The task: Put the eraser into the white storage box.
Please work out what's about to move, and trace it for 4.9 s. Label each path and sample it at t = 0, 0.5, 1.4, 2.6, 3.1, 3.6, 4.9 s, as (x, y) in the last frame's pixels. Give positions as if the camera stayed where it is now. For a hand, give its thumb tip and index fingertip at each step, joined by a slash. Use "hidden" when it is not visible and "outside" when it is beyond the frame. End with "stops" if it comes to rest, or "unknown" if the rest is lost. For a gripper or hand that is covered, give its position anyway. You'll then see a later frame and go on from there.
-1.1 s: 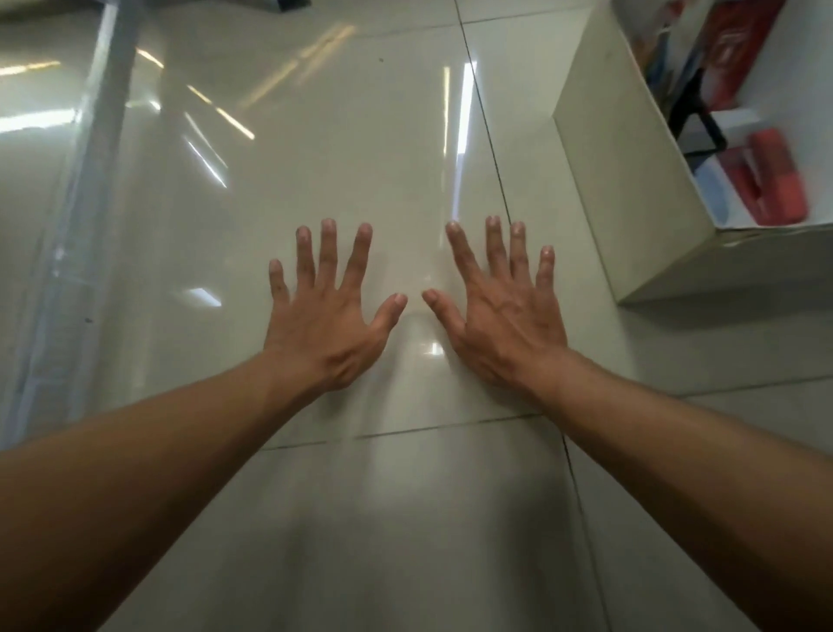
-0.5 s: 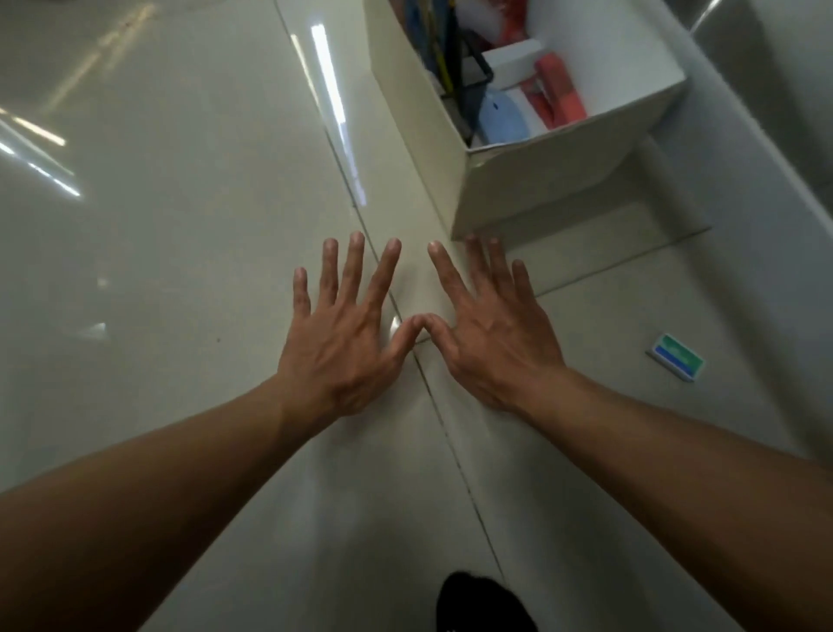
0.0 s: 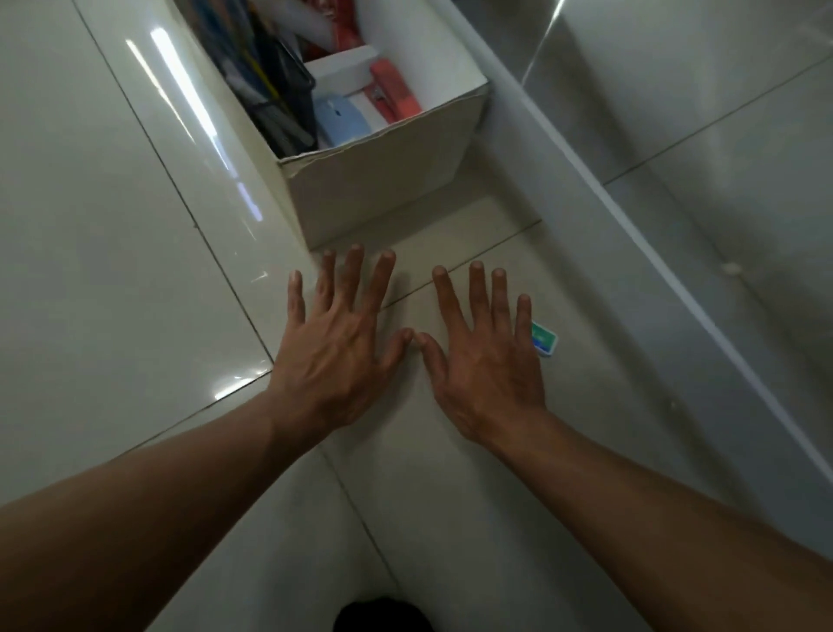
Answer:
small green and blue eraser: (541, 339) (541, 339) (533, 333) (329, 127) hidden hidden (277, 136)
left hand: (414, 324)/(385, 247) (535, 361)/(539, 285) (521, 324)/(523, 315) (317, 129)/(319, 131) unknown
right hand: (423, 330)/(450, 266) (546, 374)/(575, 325) (545, 351)/(540, 318) (350, 167)/(339, 131) unknown

